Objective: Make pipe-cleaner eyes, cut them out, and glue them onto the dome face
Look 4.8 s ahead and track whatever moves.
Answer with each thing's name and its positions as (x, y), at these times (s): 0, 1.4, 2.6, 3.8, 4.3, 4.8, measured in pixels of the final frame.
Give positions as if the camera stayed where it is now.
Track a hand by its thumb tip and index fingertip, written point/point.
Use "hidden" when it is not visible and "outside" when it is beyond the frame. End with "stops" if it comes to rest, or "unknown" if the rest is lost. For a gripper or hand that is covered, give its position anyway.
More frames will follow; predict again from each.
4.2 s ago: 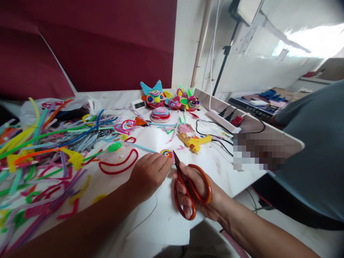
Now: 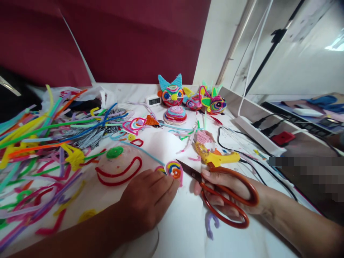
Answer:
orange-handled scissors: (212, 188) (210, 179) (209, 178) (208, 173) stops
pair of rainbow pipe-cleaner eyes on paper backing: (171, 171) (169, 169) (172, 164) (170, 161) stops
white paper sheet: (175, 219) (174, 215) stops
right hand: (200, 170)/(195, 193) (199, 166)/(199, 189) (200, 165)/(196, 188) (198, 157)/(200, 182) (201, 160)/(199, 187) (198, 161)/(198, 184)

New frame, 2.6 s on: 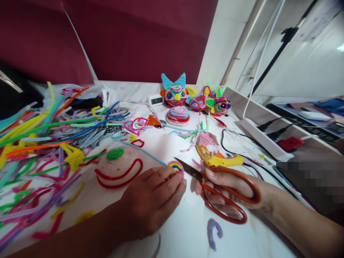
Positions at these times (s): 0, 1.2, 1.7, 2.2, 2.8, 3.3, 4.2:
orange-handled scissors: (214, 186) (213, 180) (215, 182) (214, 183) (217, 188) (212, 186) (204, 178)
left hand: (175, 198)/(187, 186) (172, 198)/(184, 186) (171, 199)/(184, 187) stops
right hand: (204, 171)/(199, 195) (203, 163)/(204, 189) (205, 166)/(203, 194) (203, 167)/(202, 192) (206, 170)/(203, 196) (201, 168)/(199, 195) (197, 159)/(194, 188)

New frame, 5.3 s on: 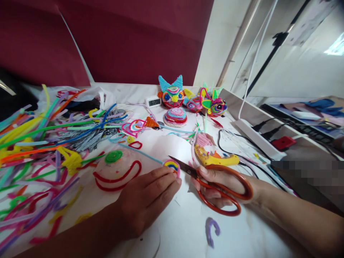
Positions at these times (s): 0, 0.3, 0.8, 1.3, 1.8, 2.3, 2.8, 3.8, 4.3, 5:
orange-handled scissors: (207, 181) (209, 184) (248, 215) (236, 250) (240, 240) (242, 247) (240, 246) (209, 208) (202, 211) (197, 217)
pair of rainbow pipe-cleaner eyes on paper backing: (171, 166) (172, 168) (171, 186) (170, 185) (169, 183) (167, 191) (167, 191) (161, 195) (160, 197) (158, 197)
white paper sheet: (174, 219) (175, 222) (169, 253) (163, 257) outside (148, 233) (144, 233) (138, 235) stops
left hand: (166, 199)/(182, 185) (166, 198)/(183, 186) (177, 190)/(181, 165) (166, 222)/(165, 203) (168, 246)/(166, 220) outside/(187, 257) outside outside outside outside
right hand: (199, 167)/(199, 190) (201, 169)/(199, 196) (243, 195)/(224, 225) (222, 240)/outside (224, 244)/(227, 253) (230, 255)/outside (221, 235)/outside (207, 232)/(217, 220) (198, 242)/(214, 220) (187, 234)/(209, 225)

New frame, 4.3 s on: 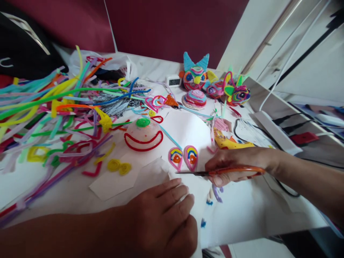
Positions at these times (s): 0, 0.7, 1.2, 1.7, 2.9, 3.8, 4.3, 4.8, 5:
orange-handled scissors: (219, 173) (217, 175) (218, 178) (220, 175) (216, 181) (219, 196) (225, 203) (227, 209) (227, 209)
pair of rainbow pipe-cleaner eyes on paper backing: (183, 158) (181, 158) (181, 159) (182, 159) (181, 162) (181, 165) stops
white paper sheet: (164, 179) (163, 181) (163, 181) (179, 184) (168, 186) (166, 191) (165, 227) (160, 229) (158, 226)
left hand: (187, 230)/(189, 229) (185, 232)/(189, 229) (185, 239)/(193, 231) (185, 240)/(194, 232) (187, 244)/(193, 236) outside/(201, 250) (171, 191)/(164, 178) (176, 181)/(162, 187) (176, 181)/(163, 186)
right hand: (216, 190)/(227, 182) (209, 182)/(224, 183) (211, 186)/(225, 187) (215, 180)/(228, 185) (206, 181)/(218, 201) (201, 191)/(212, 212) (207, 197)/(213, 217) (212, 197)/(211, 223) (212, 198)/(213, 224)

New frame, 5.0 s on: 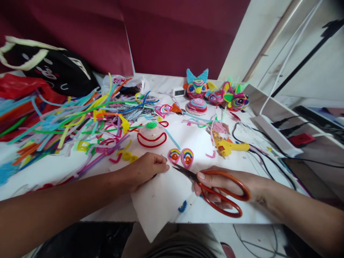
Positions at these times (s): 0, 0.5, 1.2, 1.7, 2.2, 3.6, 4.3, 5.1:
orange-handled scissors: (209, 185) (205, 184) (198, 185) (197, 186) (191, 182) (236, 197) (247, 198) (238, 179)
pair of rainbow pipe-cleaner eyes on paper backing: (181, 157) (179, 157) (178, 157) (178, 156) (177, 156) (179, 156) (188, 158) (191, 151)
white paper sheet: (160, 198) (155, 197) (151, 194) (150, 196) (149, 195) (141, 173) (155, 147) (155, 147)
left hand: (174, 168)/(165, 172) (173, 168)/(164, 173) (171, 166)/(163, 174) (170, 167)/(162, 174) (170, 167)/(163, 174) (157, 150)/(153, 154) (188, 171)/(191, 154) (188, 155)/(187, 155)
right hand: (196, 175)/(199, 197) (191, 176)/(195, 196) (181, 177)/(189, 193) (180, 180)/(195, 195) (175, 175)/(184, 191) (219, 189)/(219, 200) (234, 194)/(235, 204) (227, 164)/(221, 184)

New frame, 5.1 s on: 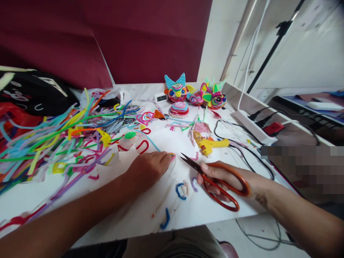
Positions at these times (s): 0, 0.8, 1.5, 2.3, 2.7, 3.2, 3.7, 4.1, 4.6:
orange-handled scissors: (212, 178) (199, 175) (198, 160) (192, 156) (191, 155) (189, 156) (187, 156) (186, 154) (186, 151)
pair of rainbow pipe-cleaner eyes on paper backing: (171, 157) (168, 161) (164, 157) (163, 157) (170, 153) stops
left hand: (169, 161)/(169, 161) (170, 169)/(172, 154) (166, 149)/(168, 148) (163, 153)/(168, 152) (166, 158)/(171, 154) (166, 164)/(172, 159) (164, 165)/(172, 159) (163, 166)/(171, 159) (160, 168)/(170, 160)
right hand: (201, 166)/(200, 186) (194, 181)/(198, 175) (197, 166)/(201, 160) (194, 152)/(194, 155) (193, 155)/(193, 158) (194, 155)/(193, 156) (194, 157)/(192, 159) (191, 154)/(191, 155) (191, 151)/(185, 146)

